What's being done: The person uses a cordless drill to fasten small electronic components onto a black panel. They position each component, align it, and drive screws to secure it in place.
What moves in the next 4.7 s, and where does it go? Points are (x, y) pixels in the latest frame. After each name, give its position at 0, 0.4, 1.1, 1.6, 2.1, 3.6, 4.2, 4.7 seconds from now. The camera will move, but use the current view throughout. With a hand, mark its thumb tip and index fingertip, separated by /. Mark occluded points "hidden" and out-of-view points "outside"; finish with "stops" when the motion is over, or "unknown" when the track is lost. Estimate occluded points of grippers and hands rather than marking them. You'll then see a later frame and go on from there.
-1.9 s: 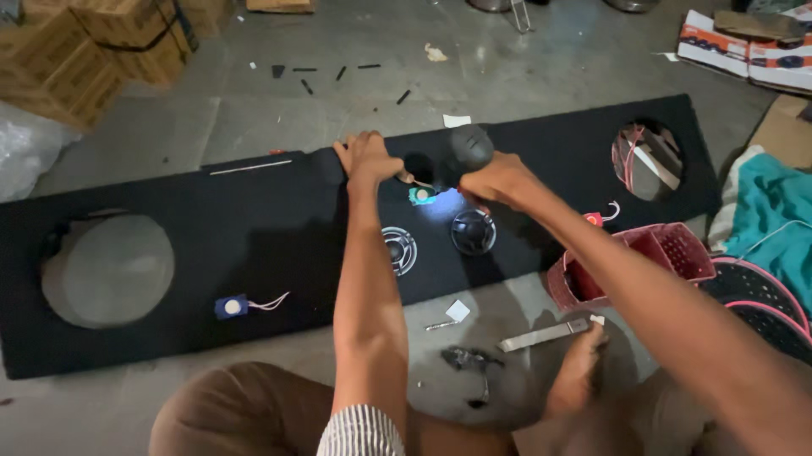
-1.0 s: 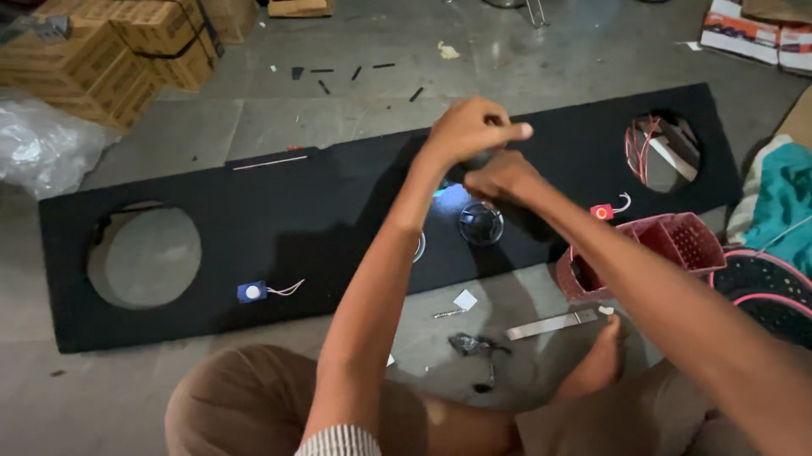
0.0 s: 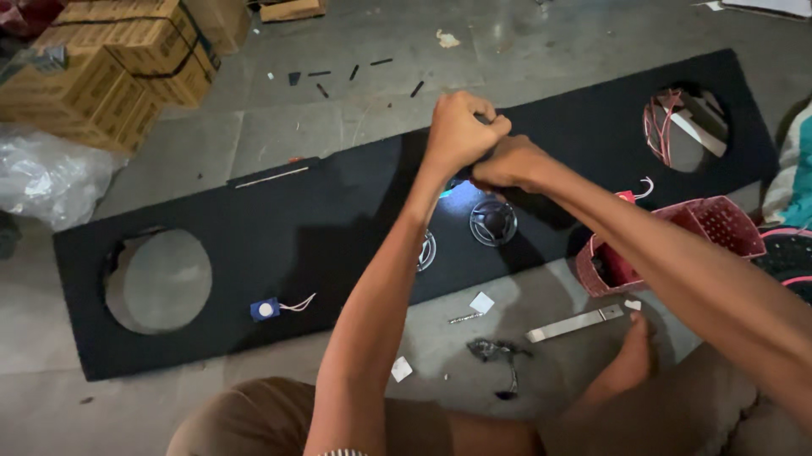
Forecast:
right hand: (481, 180)/(489, 185) (482, 180)/(489, 184) (481, 182)/(491, 183) (477, 177)/(485, 173) (477, 180)/(476, 175) (475, 180)/(477, 170) (476, 176)/(473, 175) (487, 182)/(481, 175)

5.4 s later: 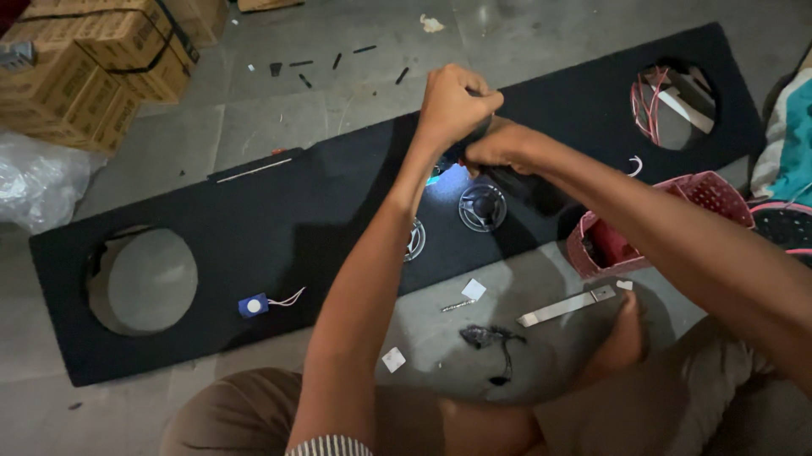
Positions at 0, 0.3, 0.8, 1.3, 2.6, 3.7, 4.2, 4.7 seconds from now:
black cordless drill: (476, 137) (473, 137) (469, 137) (465, 137) (470, 131) (482, 131) (539, 110) (497, 136)
teal LED module with wires: (433, 177) (433, 177) (433, 177) (433, 177) hidden (416, 173) stops
left hand: (492, 96)/(484, 98) (491, 97)/(486, 99) (487, 96)/(481, 97) (485, 89)/(478, 92) (497, 99)/(490, 99) (419, 180)/(423, 151) (420, 156)/(412, 160) (415, 165)/(406, 168)
right hand: (472, 171)/(466, 162) (471, 171)/(467, 161) (469, 170)/(469, 162) (467, 166)/(458, 154) (474, 171)/(466, 169) (477, 172)/(465, 145) (520, 149)/(513, 137) (489, 170)/(479, 146)

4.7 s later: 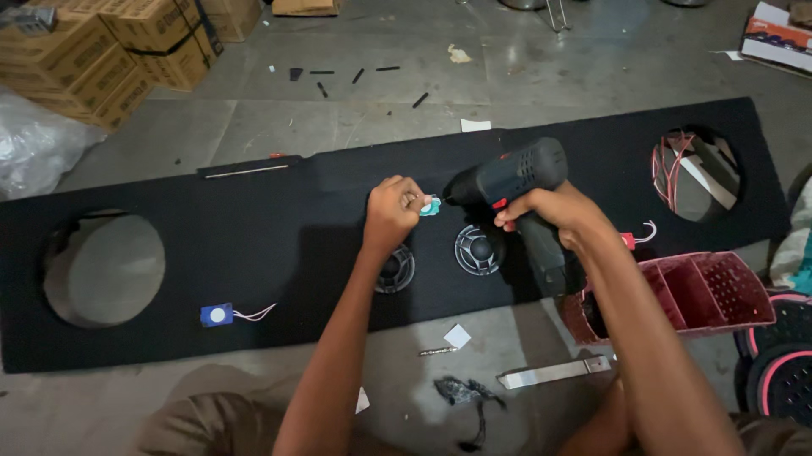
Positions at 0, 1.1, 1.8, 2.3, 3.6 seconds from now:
black cordless drill: (520, 181) (489, 193) (493, 187) (486, 189) (479, 163)
left hand: (429, 197)/(418, 199) (427, 200)/(424, 198) (421, 152)/(392, 115) (420, 195)/(399, 137) (437, 193)/(413, 139)
right hand: (507, 216)/(499, 188) (481, 228)/(507, 202) (482, 225)/(491, 199) (477, 226)/(493, 204) (483, 222)/(497, 204)

